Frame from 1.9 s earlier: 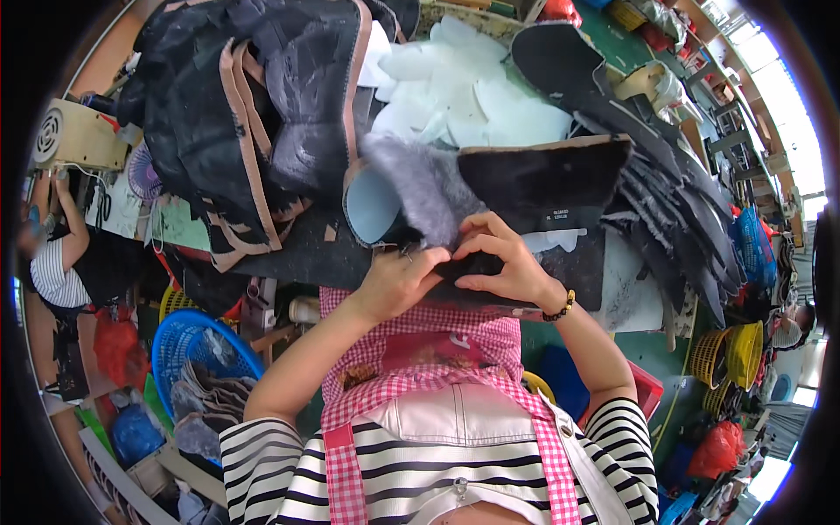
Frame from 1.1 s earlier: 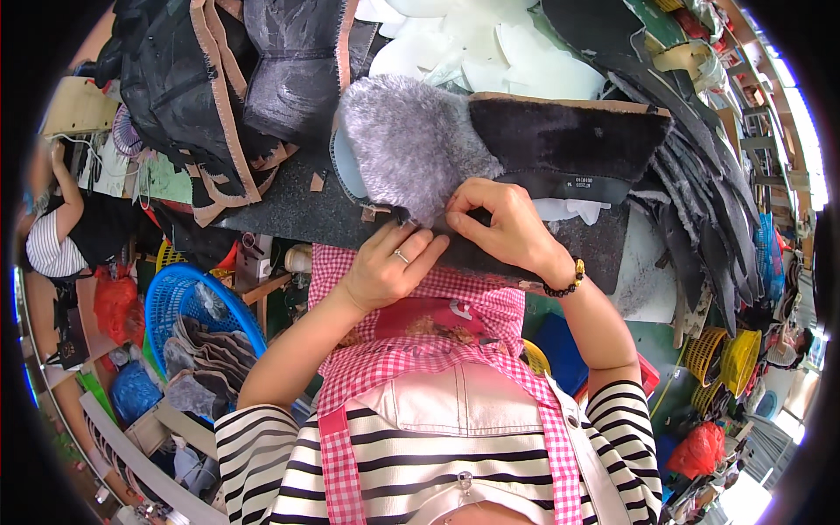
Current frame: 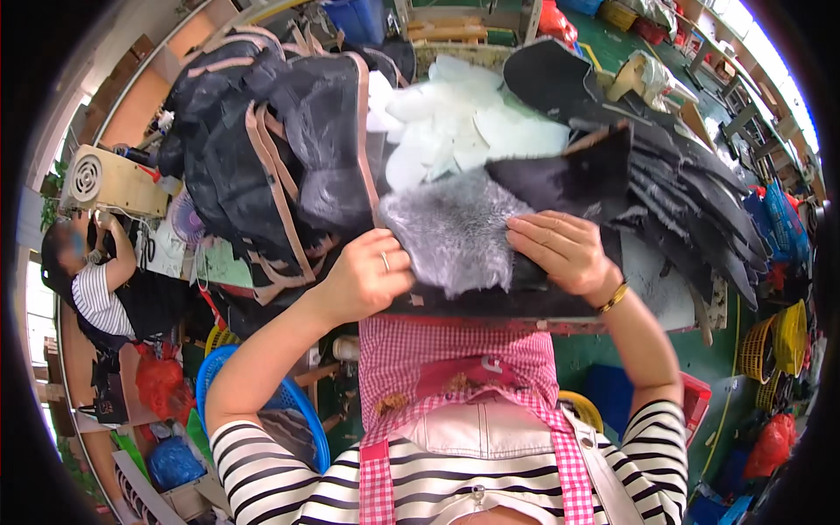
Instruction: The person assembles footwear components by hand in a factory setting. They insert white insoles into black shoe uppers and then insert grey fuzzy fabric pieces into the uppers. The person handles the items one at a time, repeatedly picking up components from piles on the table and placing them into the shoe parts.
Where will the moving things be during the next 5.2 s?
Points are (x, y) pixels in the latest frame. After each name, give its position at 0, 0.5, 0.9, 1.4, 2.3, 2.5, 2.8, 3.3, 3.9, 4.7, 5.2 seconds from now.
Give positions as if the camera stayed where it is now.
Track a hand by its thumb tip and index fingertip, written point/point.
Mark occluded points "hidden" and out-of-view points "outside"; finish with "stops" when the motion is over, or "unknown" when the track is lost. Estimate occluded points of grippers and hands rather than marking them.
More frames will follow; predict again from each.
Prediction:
black shoe upper with grey fur lining: (499, 217) (501, 247) (501, 241) (495, 242) (504, 258) (504, 266) (497, 290) (468, 271) (459, 285) (444, 293) (443, 292)
left hand: (402, 284)/(409, 277) (418, 324)/(422, 318) (424, 321)/(443, 277) (438, 307)/(431, 299) (435, 289)/(401, 250) (438, 291)/(417, 263) (438, 312)/(425, 278) (419, 310)/(405, 291) (399, 293)/(400, 308) (404, 330)/(400, 308) (409, 337)/(404, 324)
right hand: (535, 259)/(516, 239) (519, 318)/(496, 301) (488, 325)/(490, 303) (490, 321)/(476, 303) (531, 244)/(524, 221) (531, 256)/(519, 226) (522, 263)/(510, 238) (488, 300)/(478, 289) (475, 317)/(445, 302) (393, 289)/(380, 264) (394, 278)/(394, 256)

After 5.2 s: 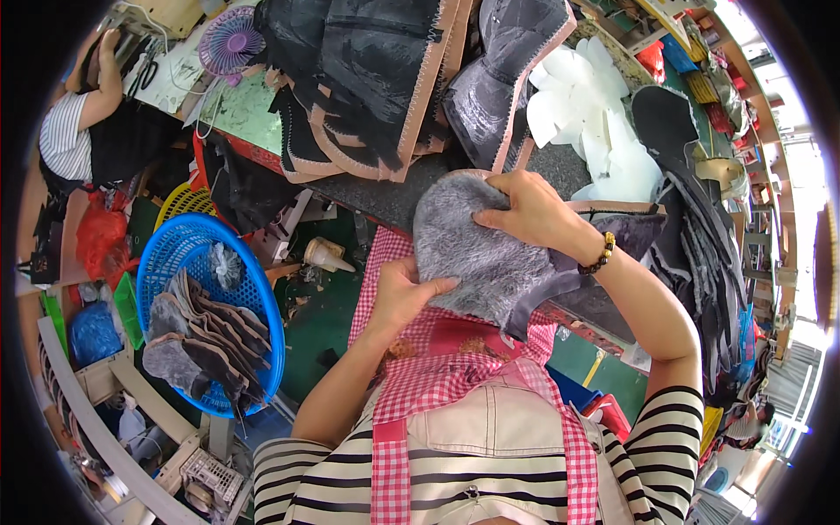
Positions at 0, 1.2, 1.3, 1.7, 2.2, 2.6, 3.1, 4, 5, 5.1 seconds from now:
black shoe upper with grey fur lining: (518, 256) (523, 279) (524, 281) (528, 283) (545, 284) (541, 279) (536, 218) (547, 221) (514, 267) (520, 270)
left hand: (453, 284)/(448, 267) (466, 261)/(440, 262) (460, 264)/(429, 268) (443, 280)/(431, 263) (483, 283)/(476, 263) (496, 270)/(488, 252) (487, 233)/(486, 225) (514, 238)/(496, 226) (470, 262)/(466, 246) (467, 261)/(460, 245)
right hand: (484, 221)/(485, 195) (541, 310)/(547, 290) (536, 299)/(539, 260) (523, 270)/(524, 245) (522, 269)/(524, 240) (534, 251)/(539, 226) (514, 329)/(524, 256) (557, 255)/(555, 252) (588, 275)/(586, 260) (581, 310)/(575, 290)

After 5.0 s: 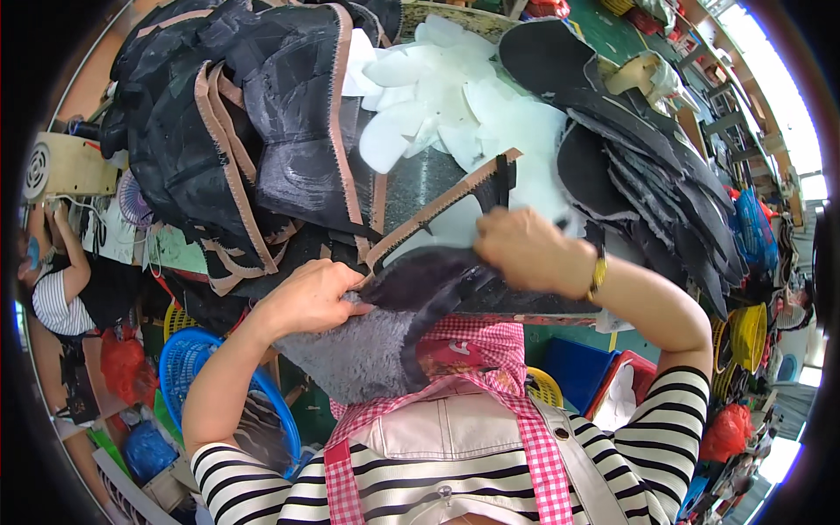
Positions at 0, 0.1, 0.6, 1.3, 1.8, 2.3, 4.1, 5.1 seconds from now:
black shoe upper with grey fur lining: (413, 295) (416, 297) (393, 311) (385, 313) (390, 297) (486, 271) (496, 268) (480, 281)
left hand: (365, 309)/(361, 294) (364, 308)/(356, 295) (365, 321)/(350, 309) (355, 326)/(360, 311) (345, 320)/(360, 295) (519, 350)/(518, 321) (466, 312)/(498, 297) (459, 298)/(463, 266)
right hand: (506, 267)/(497, 253) (500, 311)/(486, 293) (457, 330)/(445, 306) (406, 300)/(422, 275) (502, 248)/(484, 214) (593, 246)/(576, 215) (548, 284)/(546, 258) (495, 341)/(498, 298)

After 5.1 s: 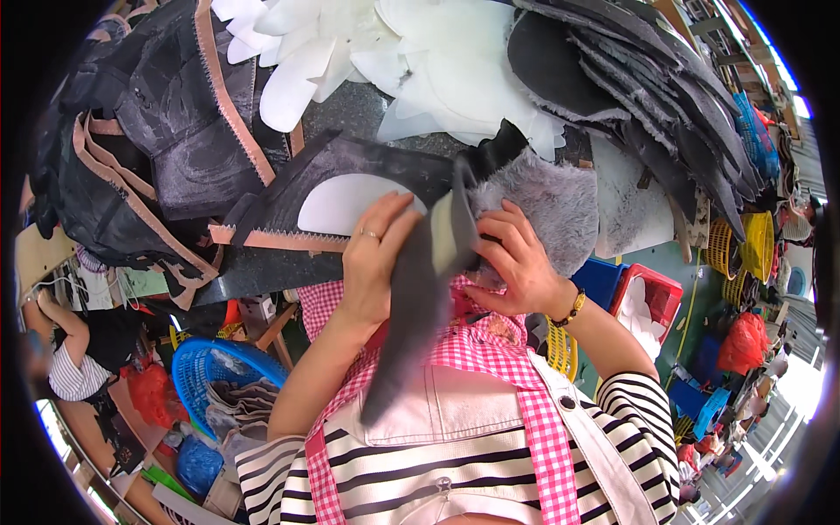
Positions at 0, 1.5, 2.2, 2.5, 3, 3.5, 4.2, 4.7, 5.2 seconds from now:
black shoe upper with grey fur lining: (440, 223) (382, 195) (377, 196) (375, 207) (405, 250) (414, 257) (403, 266) (438, 297) (436, 307)
left hand: (419, 249)/(414, 210) (348, 208)/(326, 197) (278, 220)/(223, 214) (306, 203)/(296, 193) (311, 222)/(256, 172) (333, 217)/(327, 211) (309, 239)/(304, 225) (452, 276)/(432, 249) (453, 287)/(442, 265)
right hand: (475, 287)/(466, 239) (444, 285)/(393, 227) (438, 285)/(378, 214) (400, 239)/(367, 160) (297, 162)/(323, 172) (446, 230)/(452, 208) (443, 219)/(431, 202) (483, 254)/(476, 218) (497, 255)/(491, 227)

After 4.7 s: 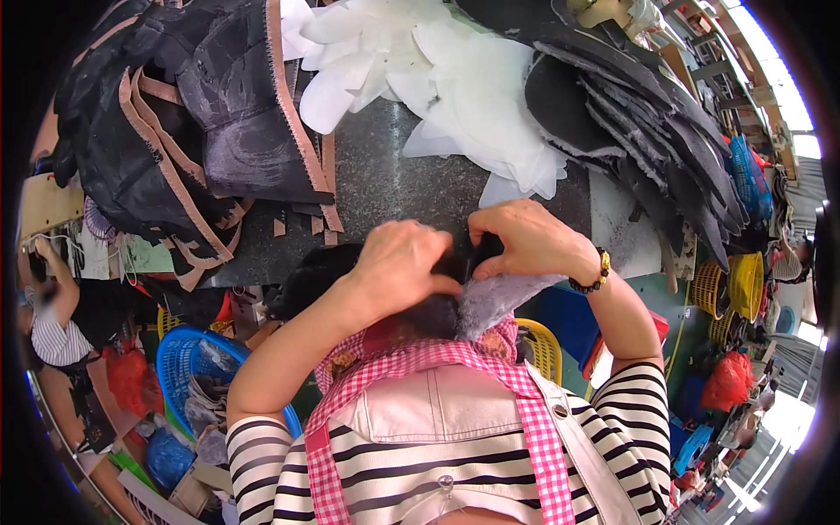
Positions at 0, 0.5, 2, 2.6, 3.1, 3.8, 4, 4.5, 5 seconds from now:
black shoe upper with grey fur lining: (440, 304) (439, 311) (438, 307) (440, 313) (431, 316) (414, 316) (416, 317) (418, 318) (422, 325)
left hand: (455, 287)/(439, 260) (456, 295)/(447, 274) (442, 291)/(414, 279) (445, 292)/(420, 284) (434, 304)/(427, 276) (426, 298)/(415, 269) (426, 299)/(415, 272) (419, 297)/(414, 276) (419, 318)/(415, 293)
right hand: (485, 269)/(481, 236) (500, 267)/(496, 242) (460, 275)/(462, 244) (470, 289)/(469, 256) (455, 302)/(452, 269) (444, 286)/(431, 272) (441, 285)/(434, 276) (436, 288)/(424, 266) (441, 299)/(435, 272)

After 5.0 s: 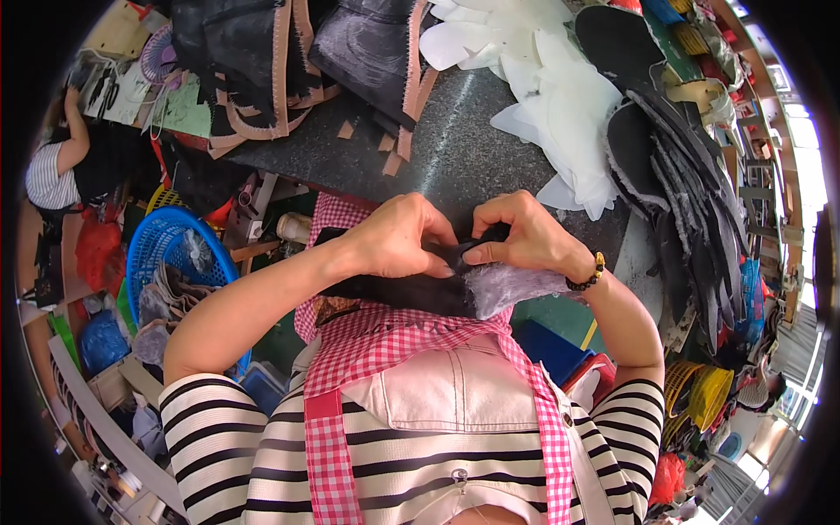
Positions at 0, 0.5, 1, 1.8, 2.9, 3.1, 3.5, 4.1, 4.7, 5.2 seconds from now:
black shoe upper with grey fur lining: (444, 282) (399, 295) (281, 276) (237, 283) (181, 335) stops
small dark metal clip: hidden hidden hidden hidden hidden hidden hidden (129, 298) outside outside
left hand: (443, 274)/(446, 251) (416, 255)/(418, 248) (259, 246)/(258, 255) (209, 254)/(224, 272) (189, 156)/(191, 154) (197, 147)/(200, 147) (198, 152)/(199, 151) (128, 308)/(131, 302) outside outside
right hand: (471, 265)/(475, 238) (438, 255)/(454, 231) (285, 178)/(260, 158) (213, 176)/(221, 171) (277, 177)/(256, 172) (280, 180)/(258, 175) (278, 183)/(259, 179) (280, 166)/(258, 166) (336, 145)/(287, 132) (326, 113)/(304, 109)

